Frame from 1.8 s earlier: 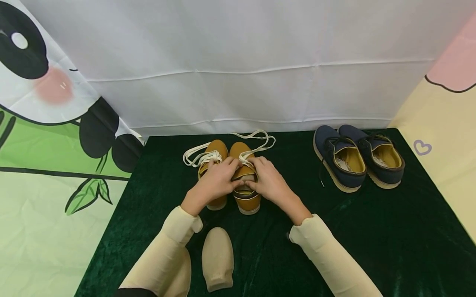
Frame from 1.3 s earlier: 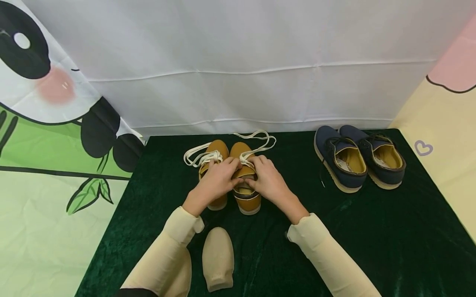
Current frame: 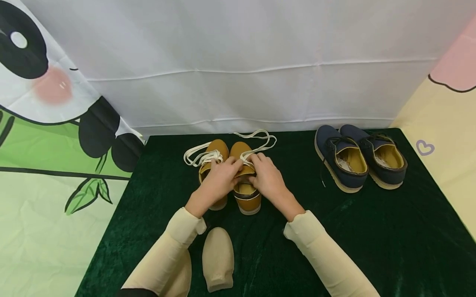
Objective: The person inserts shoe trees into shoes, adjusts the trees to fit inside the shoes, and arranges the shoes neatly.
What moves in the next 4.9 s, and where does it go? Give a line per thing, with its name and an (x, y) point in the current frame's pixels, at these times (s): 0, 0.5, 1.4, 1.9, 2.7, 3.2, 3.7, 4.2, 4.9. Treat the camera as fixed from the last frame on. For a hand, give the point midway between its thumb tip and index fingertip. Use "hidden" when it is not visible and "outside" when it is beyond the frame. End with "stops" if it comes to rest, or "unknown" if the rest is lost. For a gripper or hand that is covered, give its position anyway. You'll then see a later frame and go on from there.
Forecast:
beige shoe tree: (181, 274) (181, 274) (181, 274) (181, 274) (181, 274) (179, 262) (179, 252) (195, 227) (258, 202)
left hand: (236, 174) (235, 172) (223, 183) (203, 217) (191, 258) (186, 273) (176, 263) (185, 238) (246, 218)
right hand: (241, 170) (244, 170) (252, 171) (278, 170) (323, 166) (341, 165) (345, 166) (344, 168) (341, 169)

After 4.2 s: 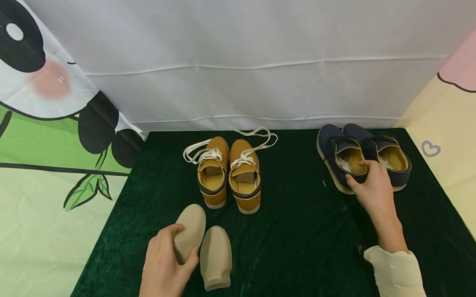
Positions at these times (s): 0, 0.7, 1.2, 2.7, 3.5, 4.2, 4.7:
beige shoe tree: (189, 231) (253, 211) (281, 191) (347, 169) (357, 171) stops
left hand: (183, 237) (244, 218) (271, 201) (345, 175) (358, 165) stops
right hand: (346, 169) (343, 170) (350, 163) (349, 151) (354, 153) (349, 149) (350, 149)

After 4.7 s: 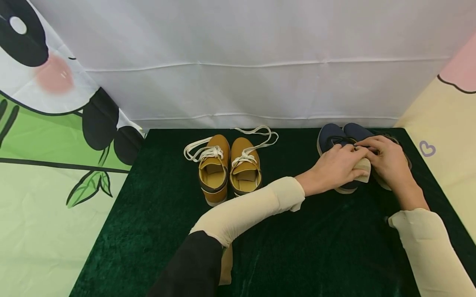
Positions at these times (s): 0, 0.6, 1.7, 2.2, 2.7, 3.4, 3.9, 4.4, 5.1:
beige shoe tree: (362, 168) (360, 164) (352, 159) (350, 159) (350, 158) (349, 161) (348, 160) (346, 157) (345, 155)
left hand: (361, 163) (358, 160) (342, 156) (340, 155) (342, 155) (343, 156) (343, 152) (338, 146) (338, 142)

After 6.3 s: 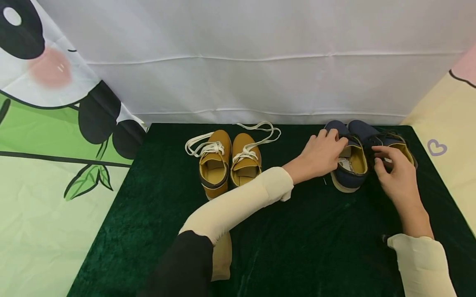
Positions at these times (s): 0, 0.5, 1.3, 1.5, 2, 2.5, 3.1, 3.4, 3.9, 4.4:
beige shoe tree: (222, 257) (222, 257) (222, 257) (222, 257) (222, 257) (218, 244) (217, 245) (216, 244) (222, 240) (222, 239)
left hand: (334, 150) (307, 172) (261, 206) (254, 215) (235, 235) (228, 264) (221, 261) (219, 260) (222, 256) (229, 255)
right hand: (367, 152) (388, 149) (402, 153) (402, 154) stops

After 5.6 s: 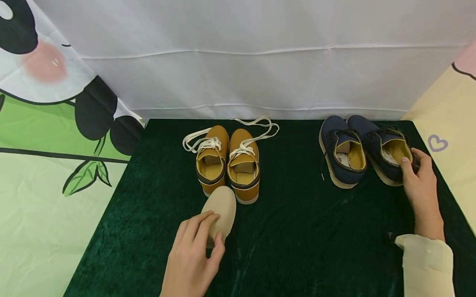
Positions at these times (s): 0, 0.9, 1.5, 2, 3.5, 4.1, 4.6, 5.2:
beige shoe tree: (219, 214) (294, 182) (327, 174) (350, 173) (390, 161) (399, 155) (395, 151) (394, 151)
left hand: (214, 226) (290, 194) (324, 182) (348, 180) (395, 173) (417, 168) (425, 165) (420, 163)
right hand: (402, 153) (401, 153) (401, 153) (400, 153) (395, 140) (393, 136) stops

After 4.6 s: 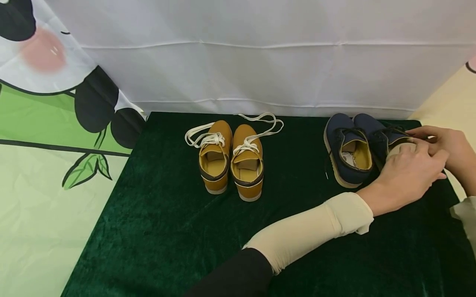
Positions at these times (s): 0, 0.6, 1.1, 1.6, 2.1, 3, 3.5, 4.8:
beige shoe tree: (404, 152) (403, 151) (432, 162) (429, 155) (418, 153) (412, 153) (409, 152) (406, 153)
left hand: (434, 166) (429, 165) (429, 153) (422, 145) (410, 145) (392, 150) (390, 150) (399, 148)
right hand: (400, 136) (399, 138) (405, 136) (407, 140) (409, 140) (412, 146) (409, 148) (405, 148)

